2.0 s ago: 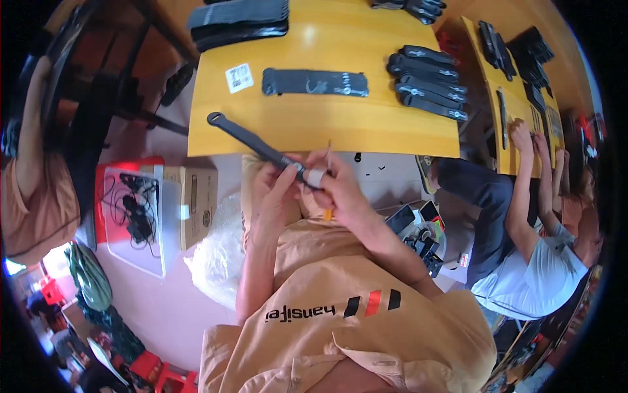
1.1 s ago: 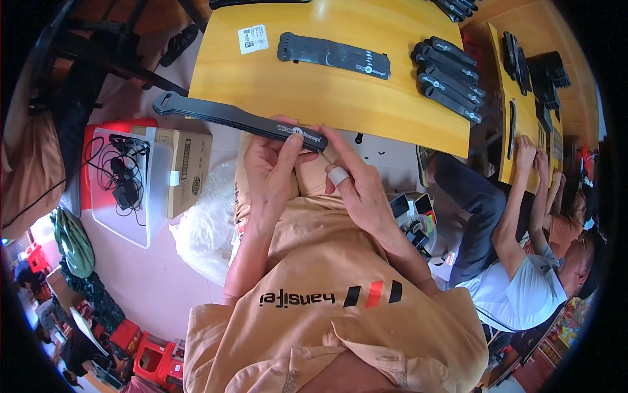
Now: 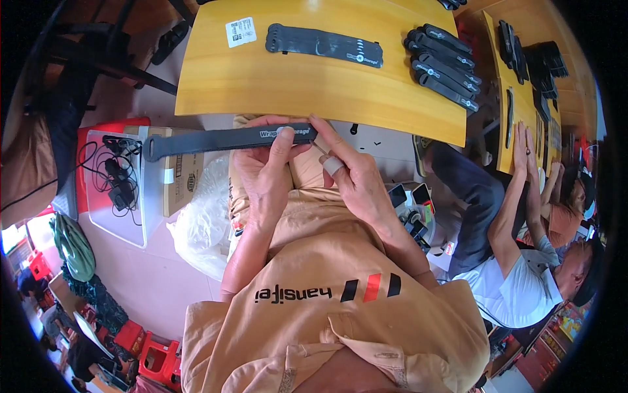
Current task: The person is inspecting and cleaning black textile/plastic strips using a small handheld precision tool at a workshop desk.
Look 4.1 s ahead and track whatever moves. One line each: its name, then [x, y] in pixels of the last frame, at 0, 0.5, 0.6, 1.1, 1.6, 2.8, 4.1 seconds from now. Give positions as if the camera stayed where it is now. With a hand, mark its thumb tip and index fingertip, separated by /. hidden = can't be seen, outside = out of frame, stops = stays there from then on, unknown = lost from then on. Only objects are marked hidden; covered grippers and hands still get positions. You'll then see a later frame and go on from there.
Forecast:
stack of black hook-and-loop straps: [233, 140] [253, 164] [249, 165] [267, 187] [249, 176] [244, 145] [273, 109]
orange-handled pointed tool: [322, 150] [319, 141] [314, 139] hidden hidden [389, 156] hidden
left hand: [287, 128]/[285, 117] [289, 131]/[282, 129] [287, 130]/[279, 126] [299, 131]/[295, 120] [290, 128]/[291, 119] [292, 136]/[297, 134] [308, 155]/[304, 175]
right hand: [338, 162]/[319, 118] [321, 153]/[318, 111] [319, 151]/[317, 108] [329, 147]/[315, 109] [310, 146]/[307, 111] [344, 150]/[313, 128] [334, 176]/[311, 154]

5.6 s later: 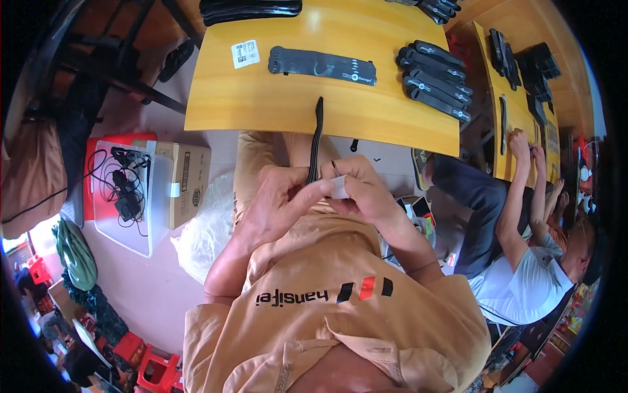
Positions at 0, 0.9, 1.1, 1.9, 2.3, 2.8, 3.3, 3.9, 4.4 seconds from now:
stack of black hook-and-loop straps: [315, 147] [288, 200] [177, 161] [215, 86] stops
black strap with white logo: hidden [413, 140] [522, 105] [411, 96] [294, 154] [318, 112] [322, 81] stops
orange-handled pointed tool: [336, 170] [454, 158] [505, 143] [469, 150] [380, 171] [404, 123] [397, 98] [391, 91] [391, 90]
left hand: [316, 174]/[304, 205] [222, 232]/[213, 253] [161, 212]/[171, 237] [205, 123]/[219, 143] [288, 139]/[302, 134] [267, 104]/[268, 97] [271, 74]/[270, 72] stops
right hand: [333, 180]/[346, 194] [490, 110]/[478, 105] [542, 112]/[537, 134] [465, 116]/[464, 103] [356, 168]/[350, 156] [377, 123]/[377, 116] [376, 95]/[376, 91] [373, 91]/[374, 88] [373, 91]/[375, 88]

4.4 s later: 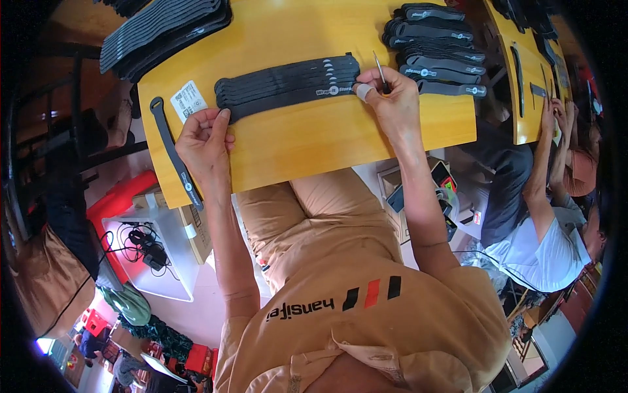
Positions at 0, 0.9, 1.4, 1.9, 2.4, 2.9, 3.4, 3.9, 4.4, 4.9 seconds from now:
orange-handled pointed tool: [383, 80] [381, 80] [382, 78] [381, 77] [380, 74] [378, 74] [330, 31] [325, 25] [336, 15] [338, 12]
left hand: [225, 111]/[220, 112] [225, 110]/[220, 113] [225, 109]/[221, 111] [225, 108]/[221, 113] [223, 105]/[217, 111] [205, 106]/[205, 105] [326, 95]/[300, 54] [271, 98]/[226, 72] [290, 196]/[288, 188] [231, 171]/[236, 165]
right hand: [360, 87]/[361, 82] [359, 87]/[362, 83] [360, 87]/[362, 83] [360, 86]/[361, 82] [361, 84]/[365, 81] [371, 79]/[368, 73] [336, 38]/[340, 33] [335, 36]/[339, 34] [346, 20]/[343, 17] [345, 20]/[342, 16]

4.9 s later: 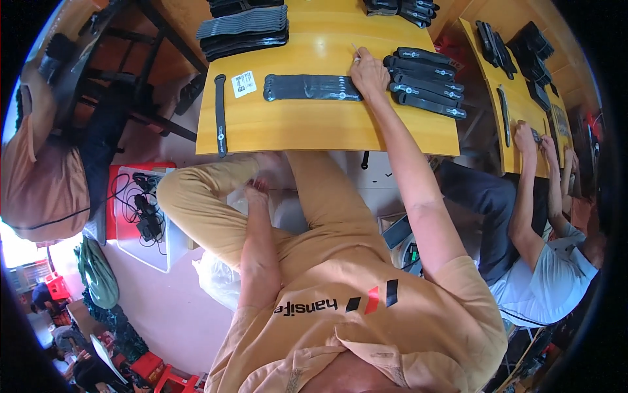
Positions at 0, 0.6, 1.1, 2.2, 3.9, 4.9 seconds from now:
stack of black hook-and-loop straps: [220, 115] [220, 115] [220, 115] [221, 119] [234, 129] [237, 187]
orange-handled pointed tool: [356, 53] [352, 55] [350, 53] [358, 52] [307, 161] [318, 183]
left hand: [246, 179]/[252, 176] [240, 186]/[251, 181] [243, 171]/[252, 164] [229, 136]/[223, 138] [272, 139]/[274, 132] [289, 149]/[279, 135]
right hand: [360, 58]/[359, 57] [356, 58]/[357, 55] [356, 58]/[357, 56] [372, 51]/[370, 52] [321, 170]/[297, 140] [306, 159]/[297, 139]

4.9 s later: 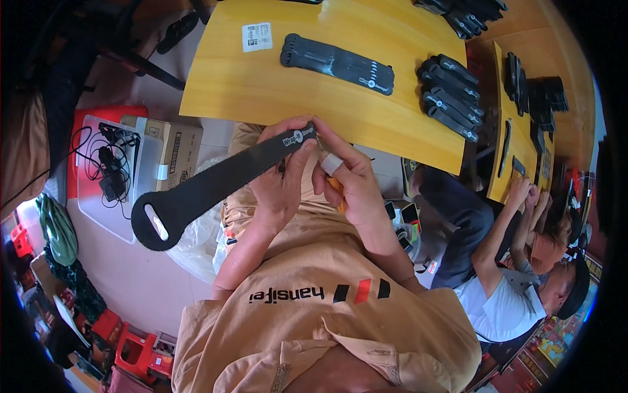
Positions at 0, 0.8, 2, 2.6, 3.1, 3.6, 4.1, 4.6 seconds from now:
stack of black hook-and-loop straps: [235, 172] [234, 112] [252, 103] [263, 98] [268, 101] [273, 103] [308, 144] [317, 141]
orange-handled pointed tool: [333, 183] [325, 153] [319, 165] [334, 189] [347, 209] [334, 161] [343, 164] [353, 167]
left hand: [311, 139]/[304, 120] [295, 130]/[298, 119] [284, 132]/[295, 129] [305, 147]/[301, 152] [304, 155]/[297, 169] [290, 144]/[281, 168] [311, 213]/[289, 230] [329, 189]/[317, 197]
right hand: [326, 154]/[318, 123] [331, 152]/[328, 121] [323, 169]/[308, 144] [330, 168]/[308, 139] [328, 181]/[304, 148] [320, 167]/[311, 154] [321, 224]/[333, 217] [343, 186]/[351, 198]

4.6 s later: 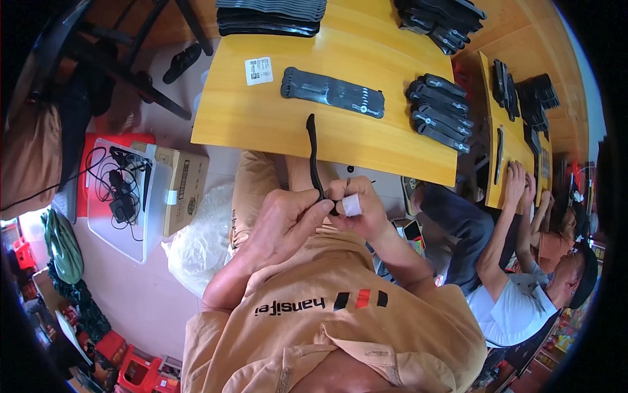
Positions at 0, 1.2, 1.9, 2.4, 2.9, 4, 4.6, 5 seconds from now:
stack of black hook-and-loop straps: [314, 165] [161, 146] [215, 103] stops
black strap with white logo: hidden [501, 193] [411, 139] [328, 199] [329, 133] [330, 109] stops
orange-handled pointed tool: [347, 186] [495, 212] [468, 195] [403, 191] [406, 143] [395, 123] stops
left hand: [327, 206]/[317, 215] [125, 205]/[135, 228] [195, 150]/[205, 161] [335, 203]/[339, 196] [283, 129]/[282, 127] [280, 94]/[277, 94] stops
right hand: [340, 203]/[347, 214] [532, 179]/[526, 176] [464, 179]/[460, 165] [379, 192]/[370, 181] [383, 143]/[384, 137] [379, 121]/[379, 118] stops

